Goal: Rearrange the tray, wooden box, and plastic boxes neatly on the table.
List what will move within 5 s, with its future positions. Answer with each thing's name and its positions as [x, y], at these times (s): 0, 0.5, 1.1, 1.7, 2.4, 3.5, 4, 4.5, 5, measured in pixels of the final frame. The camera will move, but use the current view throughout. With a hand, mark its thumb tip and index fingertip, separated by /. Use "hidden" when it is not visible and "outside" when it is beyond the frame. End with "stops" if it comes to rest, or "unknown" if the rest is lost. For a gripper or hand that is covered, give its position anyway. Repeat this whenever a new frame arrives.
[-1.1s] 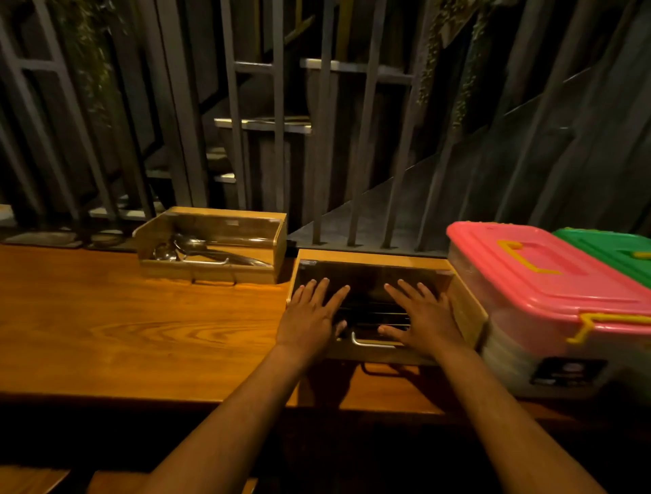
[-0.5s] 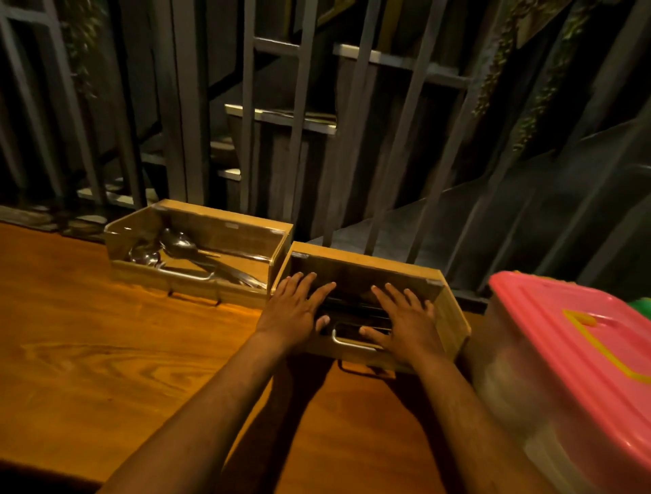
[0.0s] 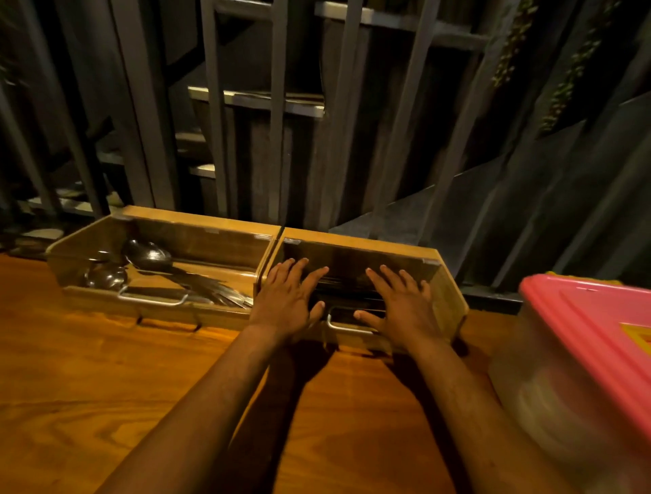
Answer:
wooden chopstick box with clear lid: [356, 290] [358, 293] [362, 305] stops
plastic box with pink lid: [590, 377] [590, 377] [547, 377] [527, 364] [498, 312] [548, 333] stops
plastic box with green lid: outside outside outside outside outside outside outside [625, 357] [586, 322]
left hand: [324, 299]/[323, 264] [344, 307]/[343, 272] outside outside [650, 354]/[589, 313] outside outside outside outside
right hand: [357, 308]/[370, 265] [377, 307]/[385, 271] outside outside [645, 380]/[615, 307] outside outside outside outside

